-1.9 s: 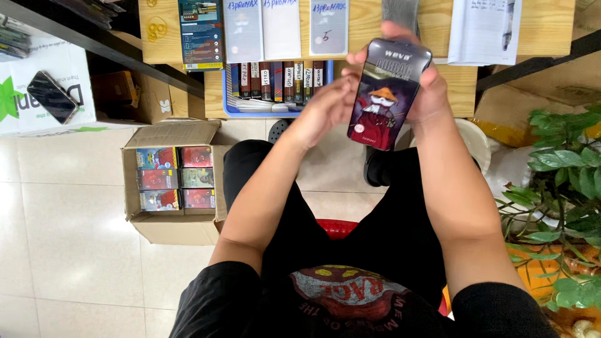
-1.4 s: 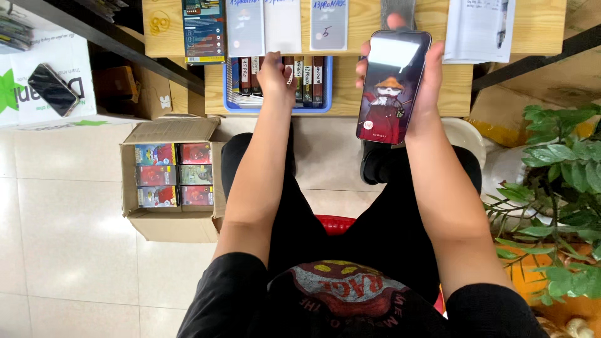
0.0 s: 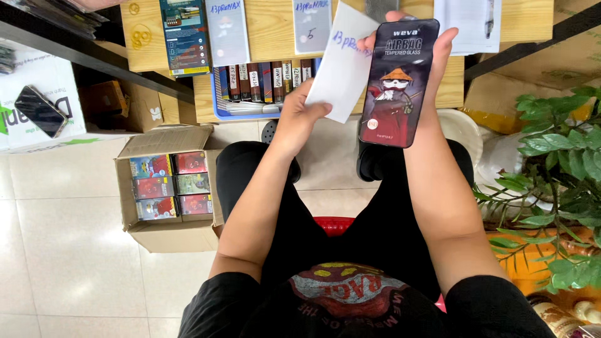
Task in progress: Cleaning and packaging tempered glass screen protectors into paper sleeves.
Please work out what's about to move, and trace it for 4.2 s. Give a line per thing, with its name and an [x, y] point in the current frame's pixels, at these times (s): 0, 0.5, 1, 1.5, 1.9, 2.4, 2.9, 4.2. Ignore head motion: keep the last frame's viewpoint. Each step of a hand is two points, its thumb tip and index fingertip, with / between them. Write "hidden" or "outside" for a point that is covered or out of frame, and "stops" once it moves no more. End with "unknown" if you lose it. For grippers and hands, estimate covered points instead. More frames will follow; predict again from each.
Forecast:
tempered glass screen protector with cartoon backing: [398, 84] [378, 100] [390, 79] [438, 60] [433, 64] [422, 71] [375, 65] hidden
white paper sleeve marked 13 Pro Max: [342, 62] [324, 87] [319, 90] [342, 108] [352, 121] [356, 136] [360, 122] [326, 61]
left hand: [328, 107]/[333, 86] [315, 81]/[320, 81] [317, 87]/[312, 94] [333, 106]/[327, 118] [342, 115]/[323, 128] [349, 128]/[333, 140] [351, 113]/[358, 110] [308, 68]/[298, 60]
right hand: [455, 33]/[388, 21] [408, 76]/[367, 42] [424, 53]/[391, 22] [505, 19]/[442, 15] [502, 25]/[435, 17] [485, 26]/[411, 20] [417, 29]/[365, 24] [354, 63]/[361, 58]

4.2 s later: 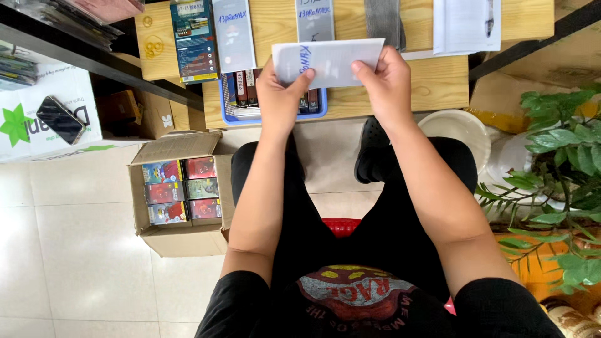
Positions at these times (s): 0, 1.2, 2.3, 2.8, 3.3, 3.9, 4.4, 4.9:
white paper sleeve marked 13 Pro Max: [328, 63] [325, 64] [330, 72] [331, 71] [323, 69] [323, 69] [325, 39] [314, 17]
left hand: [311, 70]/[302, 63] [289, 71]/[295, 74] [290, 69]/[306, 62] [319, 76]/[297, 73] [297, 71]/[295, 63] [291, 69]/[292, 65] [304, 75]/[300, 67] [317, 88]/[316, 81]
right hand: [355, 65]/[362, 60] [356, 63]/[357, 56] [351, 64]/[360, 67] [326, 74]/[361, 59] [348, 66]/[351, 59] [350, 69]/[347, 61] [337, 63]/[328, 51] [315, 49]/[309, 33]

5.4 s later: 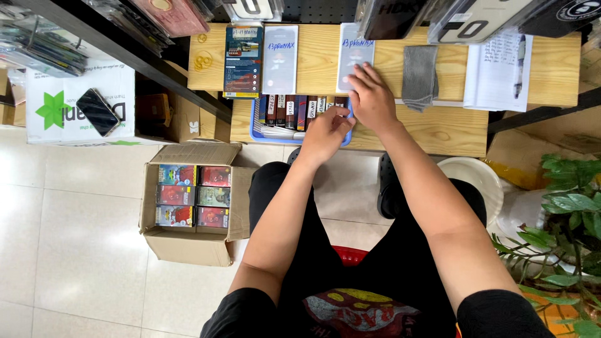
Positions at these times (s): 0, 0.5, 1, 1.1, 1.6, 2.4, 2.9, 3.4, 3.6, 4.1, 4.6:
white paper sleeve marked 13 Pro Max: [280, 60] [280, 60] [280, 60] [280, 60] [285, 78] [322, 118] [350, 192] [342, 174] [340, 177] [334, 173] [333, 175]
left hand: [351, 122]/[350, 116] [319, 101]/[322, 97] [286, 80]/[288, 93] [285, 82]/[285, 92] [288, 95]/[283, 100] [298, 130]/[294, 126] [317, 193]/[313, 194] [310, 185]/[300, 187] stops
right hand: [352, 89]/[347, 77] [371, 117]/[368, 115] [429, 208]/[441, 193] [430, 217]/[443, 201] [469, 141]/[479, 142] [420, 239]/[439, 215] [369, 282]/[370, 268] [318, 279]/[319, 283] [319, 274]/[320, 278] [315, 280]/[320, 284] [317, 275]/[324, 281]

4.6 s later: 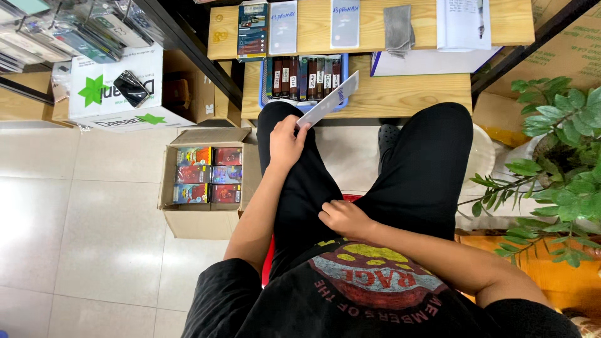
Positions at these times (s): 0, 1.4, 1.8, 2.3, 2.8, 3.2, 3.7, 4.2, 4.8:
white paper sleeve marked 13 Pro Max: [329, 100] [342, 33] [341, 37] [336, 26] [373, 49] [366, 77] [313, 22] [320, 4] [320, 4]
tempered glass screen protector with cartoon backing: hidden hidden hidden outside [387, 25] [442, 14] [405, 19] [400, 15] [364, 54]
left hand: [308, 126]/[300, 128] [329, 21]/[352, 30] [315, 18]/[358, 27] [309, 8]/[358, 18] [363, 29]/[391, 57] [369, 84]/[374, 89] [310, 28]/outside [359, 27]/[368, 34] [345, 34]/[380, 37]
right hand: [322, 213]/[329, 218] [347, 45]/[341, 56] [346, 71]/[345, 81] [342, 75]/[347, 83] [418, 18]/[380, 2] outside outside outside [400, 4]/outside

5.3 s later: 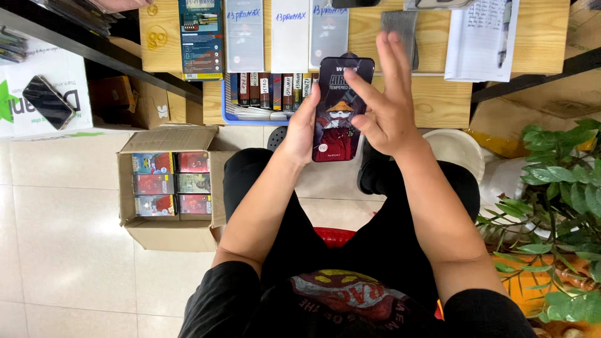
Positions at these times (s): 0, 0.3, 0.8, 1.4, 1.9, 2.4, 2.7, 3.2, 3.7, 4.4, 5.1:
tempered glass screen protector with cartoon backing: [340, 109] [327, 100] [297, 82] [336, 108] [345, 119] [343, 116] [325, 106] [297, 83] [335, 97] [348, 108] [349, 107]
left hand: [317, 84]/[354, 78] [298, 73]/[345, 74] [260, 60]/[318, 51] [312, 85]/[348, 89] [337, 98]/[357, 77] [325, 92]/[359, 103] [300, 78]/[342, 77] [261, 59]/[313, 48] [302, 81]/[350, 79] [324, 93]/[357, 95] [328, 93]/[357, 88]
right hand: [359, 120]/[346, 72] [336, 140]/[320, 94] [338, 116]/[329, 113] [362, 111]/[370, 72] [351, 128]/[343, 78] [361, 109]/[353, 62] [323, 152]/[304, 109] [300, 178]/[279, 143] [332, 153]/[306, 111] [370, 121]/[369, 64] [359, 113]/[359, 57]

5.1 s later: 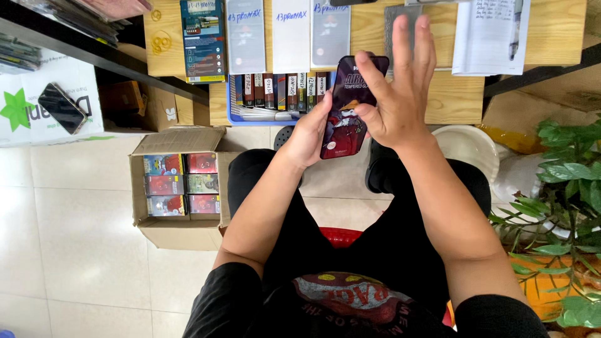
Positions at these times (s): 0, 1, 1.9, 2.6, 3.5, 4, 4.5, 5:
tempered glass screen protector with cartoon backing: [351, 107] [322, 88] [295, 77] [302, 83] [354, 108] [350, 105] [344, 102] [326, 90]
left hand: [330, 93]/[359, 87] [294, 72]/[335, 66] [258, 62]/[310, 46] [265, 65]/[312, 59] [338, 95]/[355, 72] [329, 94]/[354, 70] [317, 88]/[357, 90] [294, 76]/[334, 68]
right hand: [360, 113]/[359, 56] [341, 127]/[337, 71] [308, 172]/[287, 131] [323, 164]/[301, 121] [352, 123]/[345, 68] [378, 101]/[385, 39] [379, 100]/[380, 42] [369, 115]/[354, 63]

